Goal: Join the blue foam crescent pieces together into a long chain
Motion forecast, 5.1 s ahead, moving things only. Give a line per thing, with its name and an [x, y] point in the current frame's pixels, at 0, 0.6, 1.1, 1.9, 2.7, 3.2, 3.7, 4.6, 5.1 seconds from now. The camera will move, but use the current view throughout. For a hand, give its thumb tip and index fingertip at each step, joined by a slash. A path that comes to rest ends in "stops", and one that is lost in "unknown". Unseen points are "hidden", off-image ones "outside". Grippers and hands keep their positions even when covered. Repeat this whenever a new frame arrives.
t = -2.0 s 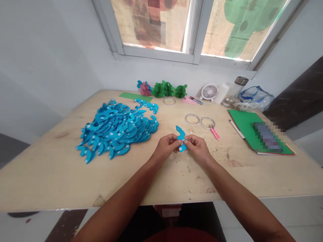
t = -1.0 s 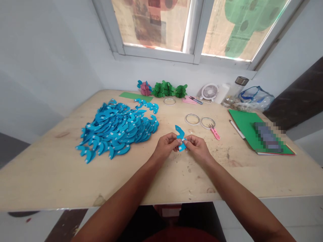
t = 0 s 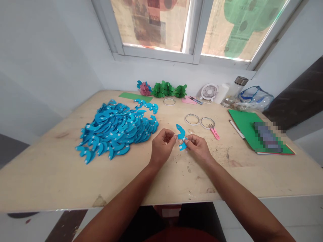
left hand: [177, 137]/[175, 138] [181, 141]/[181, 141] [181, 141]/[181, 144] [180, 141]/[182, 144] [178, 141]/[181, 144] [178, 141]/[180, 143] [180, 141]/[181, 141] [180, 143]/[181, 145] [179, 140]/[179, 144]

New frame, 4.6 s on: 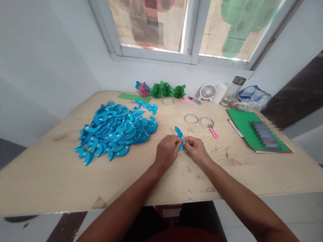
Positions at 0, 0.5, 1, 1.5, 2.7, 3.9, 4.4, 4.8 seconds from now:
blue foam crescent piece: [181, 138] [182, 136] [183, 136] [184, 134] stops

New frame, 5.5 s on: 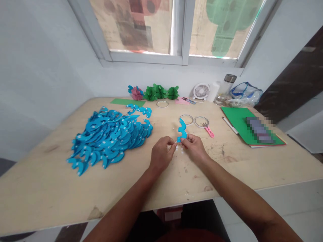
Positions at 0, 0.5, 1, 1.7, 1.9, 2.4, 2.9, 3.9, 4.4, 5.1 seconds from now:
blue foam crescent piece: [183, 132] [180, 133] [178, 135] [178, 135] [178, 135] [175, 138] [174, 138] [176, 141] stops
left hand: [174, 144]/[173, 147] [177, 144]/[175, 146] [175, 144]/[175, 148] [174, 145]/[175, 147] [172, 144]/[175, 143] [171, 137]/[172, 140] [170, 137]/[171, 140] [172, 141]/[174, 144] [158, 132]/[158, 138] [120, 145]/[117, 140]
right hand: [180, 139]/[181, 144] [178, 141]/[181, 146] [177, 143]/[181, 147] [177, 143]/[180, 148] [177, 143]/[180, 148] [175, 147]/[178, 151] [173, 148]/[176, 153] [174, 148]/[179, 151] [174, 147]/[176, 147] [174, 148]/[174, 148]

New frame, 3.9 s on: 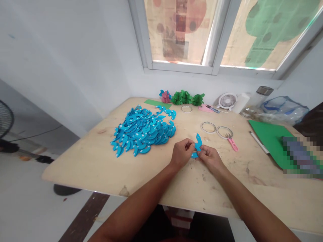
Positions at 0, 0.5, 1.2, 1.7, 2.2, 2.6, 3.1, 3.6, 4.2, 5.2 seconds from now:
blue foam crescent piece: hidden hidden hidden hidden [165, 142] [176, 143] [176, 142] [188, 141] [190, 144] [190, 144]
left hand: [194, 145]/[195, 148] [184, 134]/[182, 140] [149, 139]/[146, 134] [150, 141]/[149, 141] [166, 142]/[162, 141] [175, 152]/[174, 141] [172, 139]/[174, 137] [182, 138]/[185, 139] [184, 140]/[188, 140] [190, 140]/[190, 137]
right hand: [196, 153]/[200, 156] [195, 151]/[197, 152] [196, 153]/[194, 152] [195, 152]/[194, 153] [195, 152]/[194, 153] [195, 152]/[194, 153] [195, 153]/[195, 154] [198, 149]/[196, 150] [196, 151]/[196, 154] [196, 152]/[197, 158]

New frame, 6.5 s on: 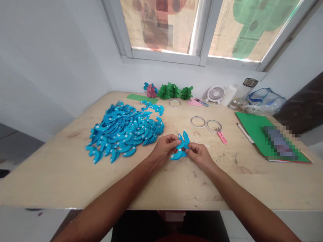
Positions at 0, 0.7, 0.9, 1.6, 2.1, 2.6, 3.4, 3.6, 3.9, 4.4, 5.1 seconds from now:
left hand: [183, 142]/[178, 143] [180, 139]/[177, 138] [181, 141]/[178, 139] [182, 142]/[181, 142] [184, 146]/[183, 145] [182, 150]/[184, 148] [180, 153]/[180, 153] [179, 153]/[181, 151] [178, 153]/[179, 154] [178, 152]/[180, 152] [182, 147]/[182, 141]

